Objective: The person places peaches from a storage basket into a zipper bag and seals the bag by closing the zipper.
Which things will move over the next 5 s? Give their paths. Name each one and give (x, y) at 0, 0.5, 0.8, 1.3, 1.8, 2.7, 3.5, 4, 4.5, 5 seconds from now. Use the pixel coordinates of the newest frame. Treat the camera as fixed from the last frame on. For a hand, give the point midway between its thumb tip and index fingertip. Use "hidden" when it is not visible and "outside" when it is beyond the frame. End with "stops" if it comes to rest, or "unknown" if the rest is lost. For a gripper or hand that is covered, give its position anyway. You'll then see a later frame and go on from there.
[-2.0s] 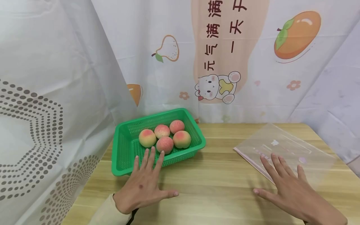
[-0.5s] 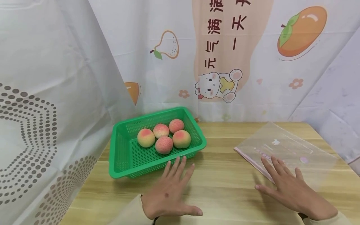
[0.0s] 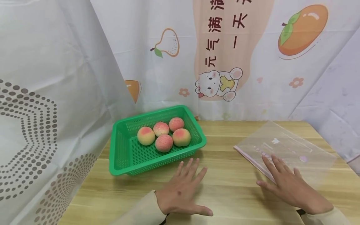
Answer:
clear zipper bag: (285, 154) (285, 154) (285, 154) (285, 154) (285, 154) (286, 154) (283, 155) (279, 157) (278, 158) (278, 160)
right hand: (262, 169) (263, 167) (263, 168) (263, 169) (264, 170) (267, 175) (269, 173) (267, 173) (267, 171) (270, 165)

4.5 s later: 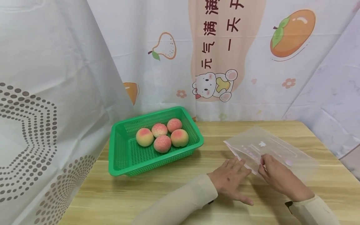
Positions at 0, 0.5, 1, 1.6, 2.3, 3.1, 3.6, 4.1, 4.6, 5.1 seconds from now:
clear zipper bag: (272, 155) (272, 156) (271, 155) (276, 156) (278, 156) (267, 161) stops
left hand: (253, 188) (251, 189) (247, 192) (246, 193) (244, 190) (234, 160) (230, 152) (230, 151) (228, 150) (226, 150)
right hand: (263, 168) (265, 163) (268, 157) (268, 153) (276, 149) (280, 151) (281, 153) (282, 152) (284, 148) (288, 147)

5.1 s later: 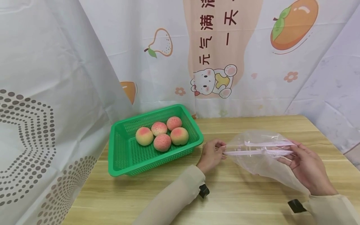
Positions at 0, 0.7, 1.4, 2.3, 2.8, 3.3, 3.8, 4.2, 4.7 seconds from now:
clear zipper bag: (265, 158) (263, 157) (262, 154) (264, 151) stops
left hand: (226, 148) (229, 141) (225, 139) (207, 131) (195, 124) (179, 119) (165, 117) (157, 115) (150, 118)
right hand: (289, 144) (272, 147) (274, 143) (277, 139) stops

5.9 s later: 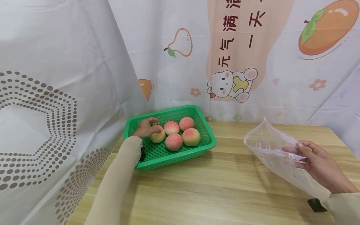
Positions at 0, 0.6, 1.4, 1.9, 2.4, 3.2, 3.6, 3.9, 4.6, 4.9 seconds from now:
yellow-pink peach: (157, 134) (158, 134) (158, 126) (162, 122) (166, 119) (178, 121) (187, 122) (193, 122) (209, 125) (215, 127)
left hand: (158, 126) (159, 130) (159, 123) (162, 118) (167, 115) (179, 117) (188, 118) (195, 119) (212, 122) (218, 124)

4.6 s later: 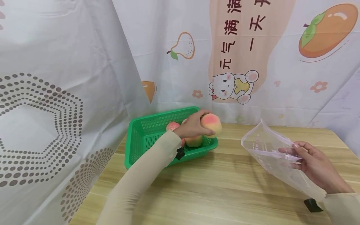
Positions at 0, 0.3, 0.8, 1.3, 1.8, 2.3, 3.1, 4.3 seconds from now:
yellow-pink peach: (211, 125) (216, 127) (227, 130) (236, 134) (243, 136) (249, 138) (283, 163) (286, 163)
left hand: (214, 123) (220, 125) (231, 129) (241, 134) (248, 136) (254, 137) (228, 124) (190, 123)
right hand: (294, 150) (293, 150) (291, 149) (291, 150) (289, 151) (287, 151) (308, 141) (310, 142)

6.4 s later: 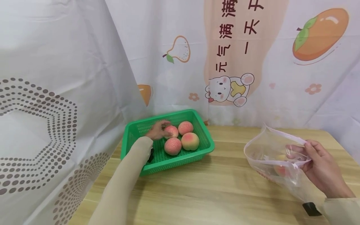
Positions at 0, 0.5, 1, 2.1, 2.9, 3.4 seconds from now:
speckled pink peach: (171, 133) (171, 133) (172, 132) (171, 124) (184, 122) (191, 125)
left hand: (170, 129) (172, 130) (172, 130) (170, 121) (183, 119) (190, 121)

